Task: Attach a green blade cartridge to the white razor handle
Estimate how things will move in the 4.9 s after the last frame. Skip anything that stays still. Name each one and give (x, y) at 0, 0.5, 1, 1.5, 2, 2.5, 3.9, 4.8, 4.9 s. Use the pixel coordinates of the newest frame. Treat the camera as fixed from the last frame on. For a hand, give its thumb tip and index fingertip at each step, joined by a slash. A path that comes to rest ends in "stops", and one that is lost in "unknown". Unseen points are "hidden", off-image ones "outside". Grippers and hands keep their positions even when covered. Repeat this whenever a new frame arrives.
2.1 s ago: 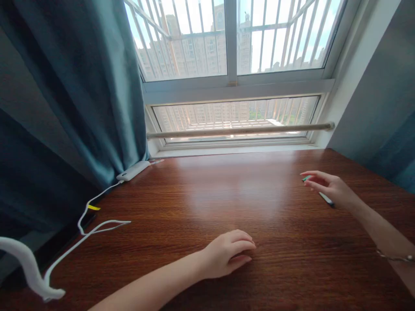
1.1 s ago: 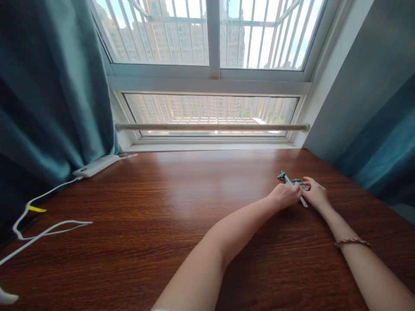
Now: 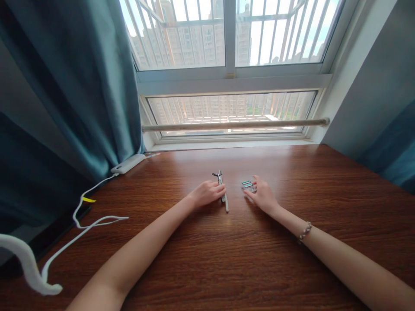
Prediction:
white toothbrush: (224, 193) (224, 194) (223, 191) (231, 189) (233, 184) (229, 183) (226, 180) stops
clear pack of green cartridges: (248, 186) (239, 181) stops
left hand: (221, 193)/(223, 193) (221, 194)/(222, 194) (219, 194)/(221, 191) (219, 193)/(222, 191) (218, 192)/(225, 188) (223, 195)/(225, 184) (244, 291)/(260, 279) (242, 258)/(255, 237) (233, 211)/(240, 198)
right hand: (246, 191)/(252, 177) (228, 198)/(228, 194) (222, 209)/(224, 204) (226, 206)/(227, 205) (232, 198)/(232, 199) (231, 197)/(227, 194) unknown

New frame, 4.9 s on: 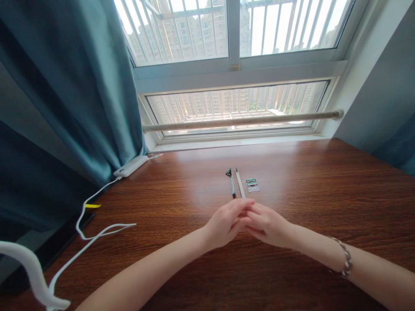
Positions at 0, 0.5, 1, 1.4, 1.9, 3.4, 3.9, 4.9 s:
white and black razor handle: (233, 184) (232, 183) (229, 176) (245, 189) (241, 199) (242, 196) (241, 196) (227, 193)
green blade cartridge: (228, 172) (228, 172) (230, 163) (255, 167) (251, 183) (253, 187) (253, 186) (239, 207)
left hand: (250, 218)/(255, 203) (237, 182)/(231, 185) (230, 177)/(231, 181) (243, 190)/(248, 184) (241, 186)/(248, 203) (245, 189)/(242, 208) (243, 189)/(240, 208) (226, 178)/(232, 193)
right hand: (245, 228)/(235, 221) (248, 203)/(238, 200) (247, 201)/(239, 193) (253, 186)/(248, 185) (246, 200)/(240, 196) (256, 195)/(249, 182) (256, 195)/(251, 180) (246, 202)/(241, 194)

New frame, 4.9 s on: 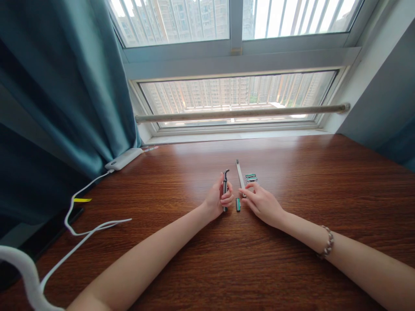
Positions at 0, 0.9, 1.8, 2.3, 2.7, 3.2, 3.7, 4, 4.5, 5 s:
white toothbrush: (241, 179) (275, 178) (255, 185) (253, 187) (253, 186) (253, 185) (256, 186) (254, 182) (249, 183) (249, 182)
left hand: (224, 174)/(231, 190) (225, 186)/(227, 192) (227, 194)/(232, 195) (226, 194)/(230, 194) (225, 193)/(229, 193) stops
right hand: (245, 199)/(240, 191) (260, 195)/(265, 198) (259, 192)/(266, 201) (258, 191)/(266, 200) (259, 191)/(265, 199) (260, 191)/(266, 199) (258, 191)/(263, 198) (260, 189)/(262, 195) (260, 190)/(259, 187) (261, 190)/(257, 188)

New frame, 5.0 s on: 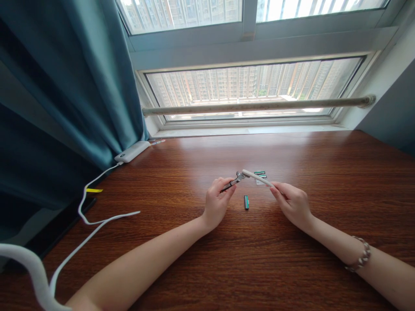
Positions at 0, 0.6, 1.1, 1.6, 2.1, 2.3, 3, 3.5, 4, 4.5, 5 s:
white and black razor handle: (231, 184) (228, 183) (232, 193) (233, 195) (234, 197) (233, 197) (233, 198) (233, 196) (228, 193) stops
white toothbrush: (262, 180) (262, 179) (266, 180) (259, 182) (258, 183) (256, 188) (260, 181) (255, 186) (257, 182) (260, 179) (257, 182)
left hand: (234, 187)/(236, 182) (234, 187)/(235, 182) (231, 186)/(239, 191) (232, 185)/(240, 194) (233, 185)/(241, 195) (234, 186)/(240, 194) (237, 188)/(240, 193) (233, 183)/(242, 193) (233, 183)/(241, 187) stops
right hand: (273, 188)/(268, 186) (273, 189)/(270, 188) (275, 190)/(269, 184) (270, 193)/(264, 187) (270, 195)/(264, 189) (268, 196)/(261, 190) (271, 195)/(264, 188) (268, 196)/(262, 189) (270, 193)/(265, 186) stops

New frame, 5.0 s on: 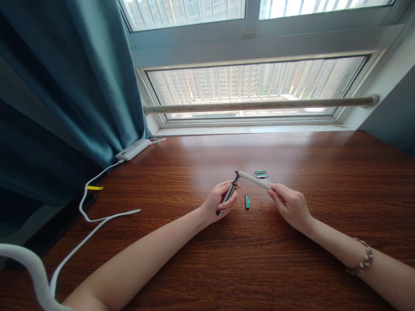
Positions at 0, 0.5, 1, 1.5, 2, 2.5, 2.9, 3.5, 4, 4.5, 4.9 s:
white and black razor handle: (228, 193) (229, 193) (230, 194) (233, 186) (231, 182) (232, 187) (232, 184) (233, 188) (228, 184) (224, 180) (221, 181)
white toothbrush: (258, 181) (261, 181) (263, 177) (263, 181) (263, 177) (259, 184) (261, 180) (264, 177) (270, 173) (269, 177) (268, 178)
left hand: (233, 183)/(240, 187) (231, 181)/(236, 185) (233, 183)/(235, 184) (236, 188)/(238, 184) (233, 186)/(237, 176) (238, 190)/(237, 184) (238, 188)/(236, 183) (235, 184)/(242, 181) (231, 178)/(232, 178) (227, 176)/(224, 181) (224, 177)/(220, 179)
right hand: (271, 193)/(266, 188) (272, 192)/(267, 188) (273, 191)/(267, 187) (273, 191)/(267, 186) (272, 189)/(269, 185) (270, 192)/(266, 186) (272, 190)/(268, 185) (273, 190)/(268, 185) (279, 184)/(271, 182) (273, 187)/(272, 183) (274, 188)/(271, 183)

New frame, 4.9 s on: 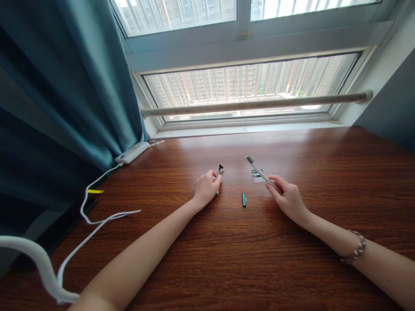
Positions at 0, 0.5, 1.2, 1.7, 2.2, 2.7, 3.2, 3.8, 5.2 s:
white toothbrush: (263, 175) (263, 176) (268, 172) (272, 173) (266, 192) (226, 193) (227, 200) (229, 203) (236, 191)
green blade cartridge: (244, 200) (244, 200) (244, 200) (244, 200) (244, 200) (245, 199) (243, 195) (245, 203) (259, 179)
left hand: (220, 177)/(217, 179) (220, 178)/(216, 177) (222, 178)/(214, 172) (243, 206)/(241, 194) (250, 210)/(251, 192) (229, 179)/(233, 190) (239, 190)/(239, 195) (242, 197)/(241, 206) (238, 193)/(243, 200)
right hand: (268, 185)/(267, 181) (268, 186)/(266, 182) (273, 183)/(269, 186) (270, 186)/(270, 189) (266, 193)/(255, 202) (249, 211)/(247, 198) (243, 204)/(242, 189) (249, 217)/(244, 192) (261, 186)/(256, 174)

